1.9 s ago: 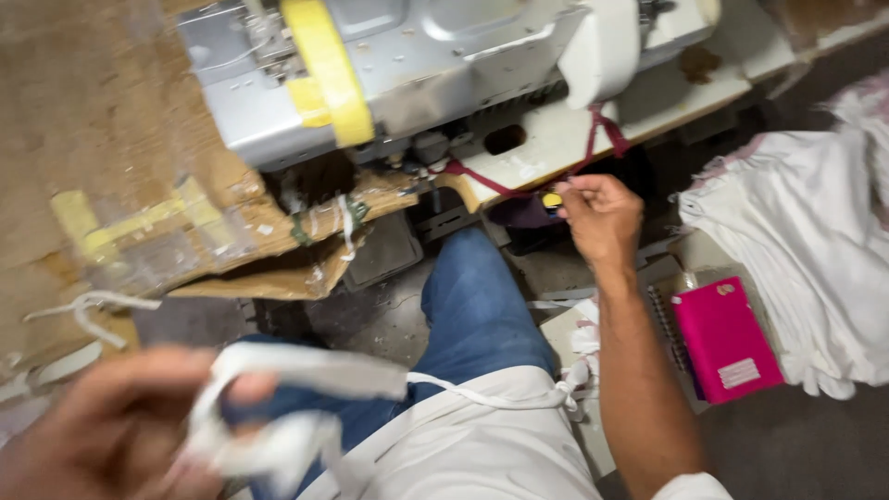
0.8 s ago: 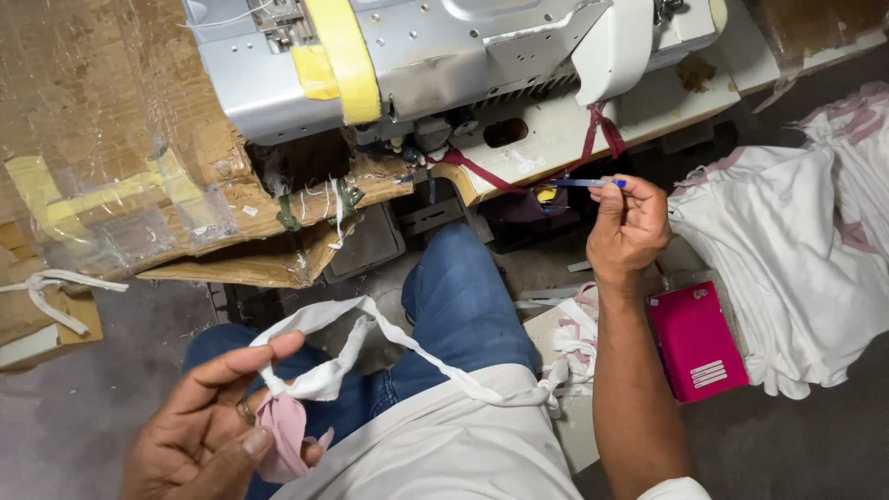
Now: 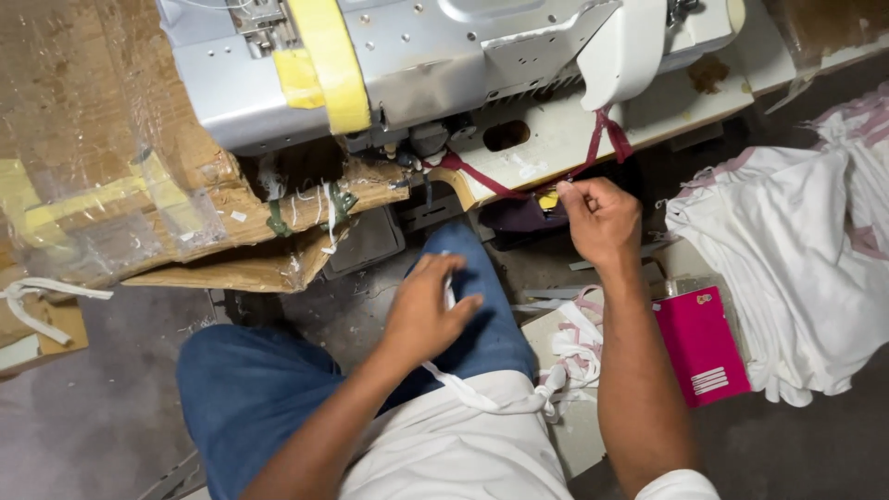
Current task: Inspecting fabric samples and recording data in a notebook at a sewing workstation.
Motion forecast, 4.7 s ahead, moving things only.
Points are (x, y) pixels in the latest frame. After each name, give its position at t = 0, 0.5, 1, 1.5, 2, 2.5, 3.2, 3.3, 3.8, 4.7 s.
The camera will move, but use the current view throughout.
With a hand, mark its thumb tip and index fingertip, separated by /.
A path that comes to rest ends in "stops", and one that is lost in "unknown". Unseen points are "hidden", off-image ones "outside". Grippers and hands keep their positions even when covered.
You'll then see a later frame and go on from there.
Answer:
pink fabric swatch tied to white strip: (444, 372) (425, 271) (423, 272) (451, 244) (437, 259) (424, 327) (431, 356) (415, 276) (441, 265) (440, 269)
blue pen: hidden hidden hidden hidden (538, 235) (545, 209) (537, 221) (535, 222) (537, 244) (543, 258)
dark purple cloth pouch: (528, 215) (532, 224) (532, 229) (536, 238) (527, 245) (534, 211) (534, 211) (534, 211) (537, 239) (527, 246)
left hand: (478, 300)/(462, 262) (517, 252)/(506, 221) (521, 264)/(504, 244) (520, 270)/(493, 256) (522, 274)/(501, 249) (449, 290)/(447, 272) (486, 274)/(468, 233) (498, 262)/(478, 221) (527, 269)/(515, 235) (521, 269)/(502, 262)
right hand: (567, 186)/(568, 193) (538, 244)/(548, 234) (538, 236)/(552, 238) (566, 228)/(557, 229) (550, 237)/(541, 221) (569, 221)/(570, 208) (544, 234)/(548, 226) (543, 232)/(547, 228) (560, 252)/(564, 253) (568, 243)/(549, 238)

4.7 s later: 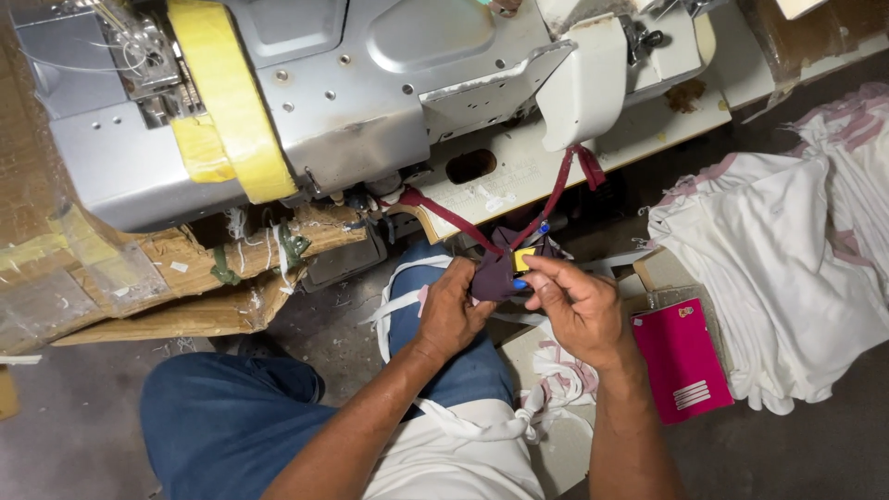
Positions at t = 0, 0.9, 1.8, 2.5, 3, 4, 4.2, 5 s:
pink fabric swatch tied to white strip: (414, 297) (397, 299) (401, 293) (409, 288) (417, 273) (443, 284) (445, 288) (460, 308)
blue pen: (521, 283) (529, 276) hidden (541, 281) (527, 272) (525, 252) stops
dark purple cloth pouch: (501, 275) (502, 276) (503, 266) (514, 266) (499, 267) (505, 244) stops
pink notebook: (681, 361) (681, 361) (681, 361) (681, 361) (681, 361) (678, 358) (678, 360) (713, 365)
left hand: (497, 295)/(479, 288) (498, 306)/(477, 280) (478, 288)/(475, 279) (503, 297)/(495, 267) (489, 295)/(483, 258) (468, 332)/(455, 287) (473, 340)/(463, 298) (508, 366)/(502, 331)
right hand: (541, 279)/(522, 273) (541, 288)/(531, 267) (498, 283)/(519, 282) (520, 292)/(528, 268) (533, 278)/(540, 249) (660, 348)/(714, 329) (669, 345)/(718, 333) (744, 342)/(760, 360)

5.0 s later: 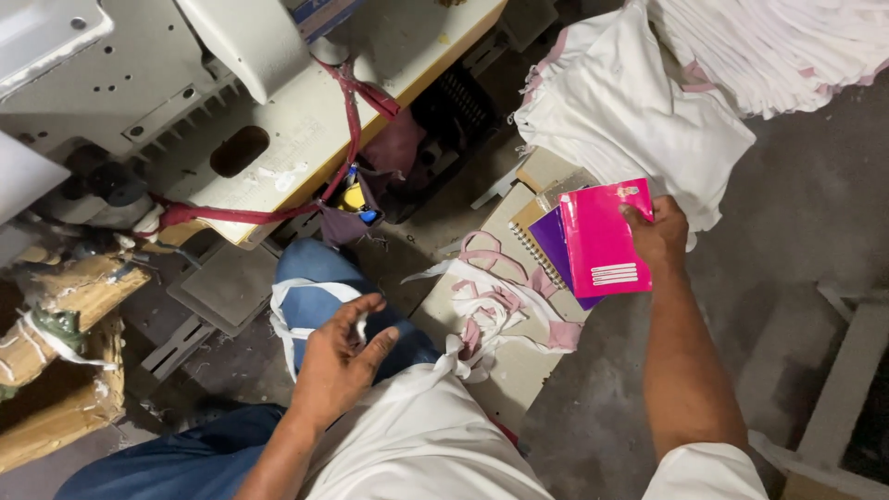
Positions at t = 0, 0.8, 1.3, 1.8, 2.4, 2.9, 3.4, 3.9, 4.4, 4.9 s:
pink fabric swatch tied to white strip: (322, 299) (316, 331) (256, 352) (215, 386) (242, 374) (289, 346) (305, 351) outside outside outside
pink notebook: (608, 239) (477, 313) (383, 332) (291, 419) (380, 369) (433, 323) (572, 251) (509, 315) hidden hidden
black and clear pen: hidden hidden (342, 257) (364, 237) (396, 207) (376, 263) (361, 306) (350, 338) outside outside
left hand: (392, 332)/(380, 300) (476, 302)/(467, 303) (393, 327)/(391, 316) (369, 360)/(348, 387) (403, 355)/(399, 360) (423, 322)/(424, 322) (343, 345)/(347, 328) outside outside outside
right hand: (626, 206)/(644, 217) (500, 255)/(509, 257) (446, 264)/(451, 184) (300, 341)/(284, 328) (417, 130)/(421, 138) (501, 331)/(500, 316) (612, 267)/(621, 265) (351, 367)/(341, 331) outside outside

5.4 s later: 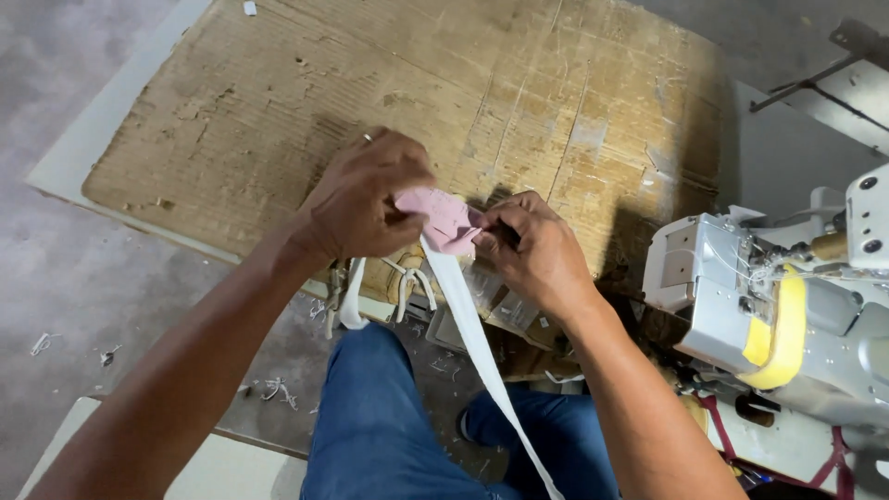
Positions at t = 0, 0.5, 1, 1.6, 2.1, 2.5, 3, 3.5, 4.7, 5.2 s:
pink fabric swatch tied to white strip: (439, 222) (462, 197) (478, 158) (490, 175) (490, 181) (489, 184) (484, 188) stops
black and clear pen: (508, 236) (537, 218) (552, 196) (580, 195) (540, 132) (534, 130) (568, 163) (570, 185) (570, 181) (570, 177)
left hand: (421, 209)/(426, 186) (456, 159)/(445, 168) (470, 129)/(466, 132) (473, 177)/(471, 168) (478, 213)/(480, 166) (476, 212)/(485, 162) (471, 217)/(491, 165) (468, 222)/(481, 173) stops
right hand: (479, 238)/(482, 228) (513, 215)/(514, 205) (510, 192)/(531, 165) (585, 152)/(564, 158) (595, 85)/(557, 105) (510, 121)/(508, 141) (515, 176)/(519, 170) (515, 189)/(524, 188) (515, 184)/(525, 183) (517, 182)/(526, 180)

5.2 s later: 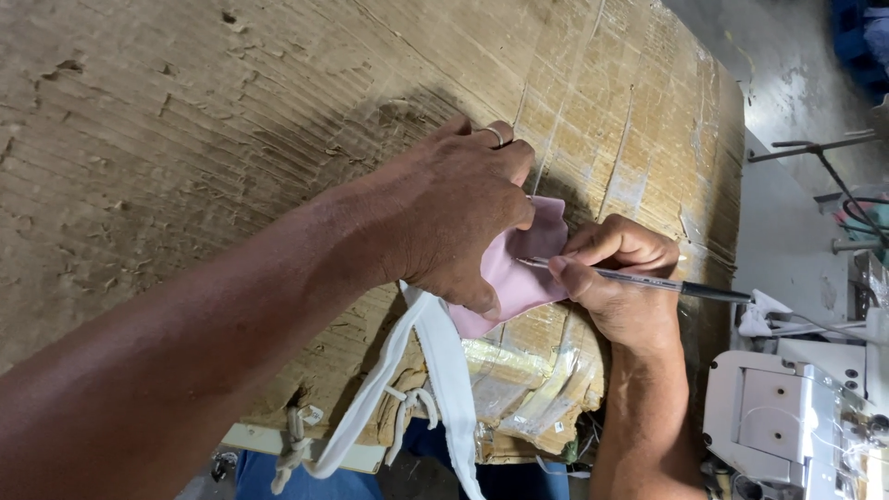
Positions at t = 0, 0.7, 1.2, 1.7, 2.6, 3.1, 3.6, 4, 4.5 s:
black and clear pen: (633, 278) (632, 273) (632, 274) (631, 270) (633, 260) (636, 263) (635, 263) (671, 264) (662, 257)
left hand: (488, 325)/(507, 240) (489, 325)/(508, 243) (489, 326)/(511, 238) (489, 325)/(513, 236) (493, 323)/(512, 216) (492, 318)/(503, 222) (494, 324)/(508, 222) (505, 228)/(525, 170) (476, 237)/(489, 177)
right hand: (553, 262)/(570, 267) (553, 256)/(568, 263) (551, 255)/(570, 262) (552, 249)/(571, 259) (556, 230)/(578, 246) (556, 234)/(578, 248) (560, 235)/(574, 245) (614, 210)/(626, 234) (629, 217)/(641, 220)

